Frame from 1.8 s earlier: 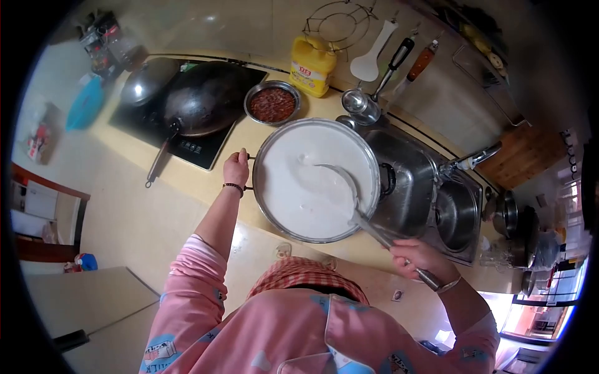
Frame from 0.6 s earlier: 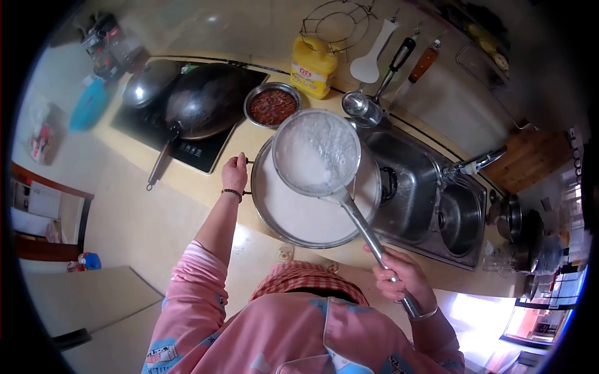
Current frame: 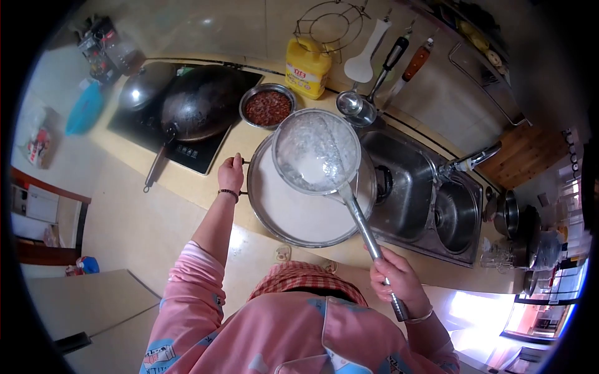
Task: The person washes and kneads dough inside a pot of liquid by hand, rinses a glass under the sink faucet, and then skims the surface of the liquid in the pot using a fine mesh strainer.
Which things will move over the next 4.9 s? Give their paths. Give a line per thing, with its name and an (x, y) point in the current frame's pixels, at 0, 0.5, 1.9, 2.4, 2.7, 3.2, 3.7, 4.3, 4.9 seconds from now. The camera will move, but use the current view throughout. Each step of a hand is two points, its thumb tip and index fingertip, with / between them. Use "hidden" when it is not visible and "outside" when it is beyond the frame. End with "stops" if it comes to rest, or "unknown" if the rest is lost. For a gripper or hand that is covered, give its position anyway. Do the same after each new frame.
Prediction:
long-handled metal mesh strainer: (343, 190) (339, 200) (341, 213) (342, 215) (346, 218) (358, 219) (444, 193) (411, 203) (417, 191)
left hand: (238, 155)/(241, 163) (268, 163)/(265, 155) (319, 173)/(317, 169) (321, 171)/(325, 179) (313, 186)/(317, 179) (308, 179)/(310, 172) (286, 183)/(285, 182) (409, 242)/(404, 238) (407, 241)/(416, 230)
right hand: (378, 262)/(366, 250) (374, 264)/(363, 254) (377, 276)/(365, 266) (380, 276)/(365, 269) (384, 274)/(368, 269) (389, 278)/(374, 270) (428, 258)/(428, 243) (415, 231)/(421, 213) (420, 232)/(424, 214)

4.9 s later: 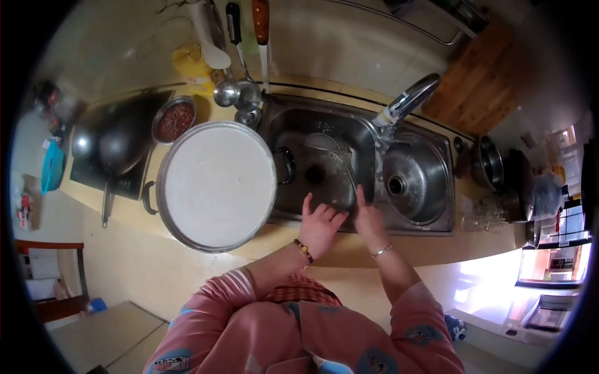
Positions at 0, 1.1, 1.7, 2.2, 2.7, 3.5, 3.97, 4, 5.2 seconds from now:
long-handled metal mesh strainer: (346, 164) (349, 219) (376, 221) (377, 216) (376, 212) (371, 210) (371, 208) (371, 208) (326, 186)
left hand: (334, 227)/(342, 213) (214, 243)/(205, 254) (314, 220)/(309, 229) (348, 190)/(340, 195) (340, 189)/(340, 190) (345, 187)/(340, 184) (336, 190)/(334, 188) (335, 191)/(334, 189) (279, 253)/(267, 250)
right hand: (360, 211)/(362, 189) (354, 275)/(347, 265) (363, 289)/(364, 273) (372, 287)/(371, 271) (374, 282)/(373, 265) (370, 280)/(369, 261) (369, 277)/(368, 260) (369, 277)/(368, 260) (339, 274)/(338, 252)

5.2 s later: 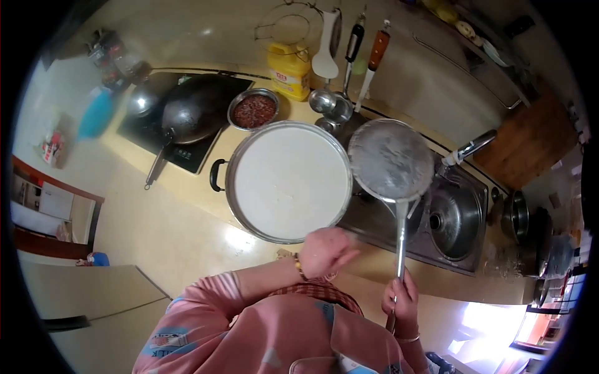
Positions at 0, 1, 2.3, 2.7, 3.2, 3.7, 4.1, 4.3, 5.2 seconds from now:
long-handled metal mesh strainer: (402, 204) (287, 190) (282, 214) (293, 212) (301, 206) (296, 205) (309, 195) (322, 188) (307, 222)
left hand: (353, 253)/(344, 247) (220, 152)/(226, 166) stops
right hand: (396, 280)/(397, 262) (289, 229)/(290, 233) (308, 266)/(297, 262) (319, 269)/(307, 262) (328, 269)/(318, 258) (326, 267)/(309, 260) (335, 257)/(326, 249) (347, 254)/(340, 246) (340, 279)/(333, 273)

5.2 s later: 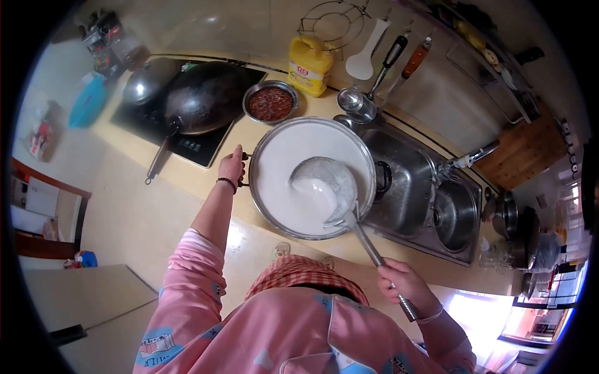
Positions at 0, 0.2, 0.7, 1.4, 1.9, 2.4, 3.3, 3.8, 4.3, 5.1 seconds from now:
long-handled metal mesh strainer: (349, 218) (326, 222) (335, 192) (349, 184) (330, 177) (306, 194) (341, 191) (350, 195) (318, 222) (347, 197)
right hand: (384, 269)/(375, 265) (366, 266)/(353, 265) (382, 255)/(364, 249) (371, 235)/(363, 234) (341, 215)/(342, 227) (319, 234)/(317, 241) (366, 255)/(355, 248) (383, 245)/(370, 247) (365, 262)/(348, 270) (382, 228)/(371, 238)

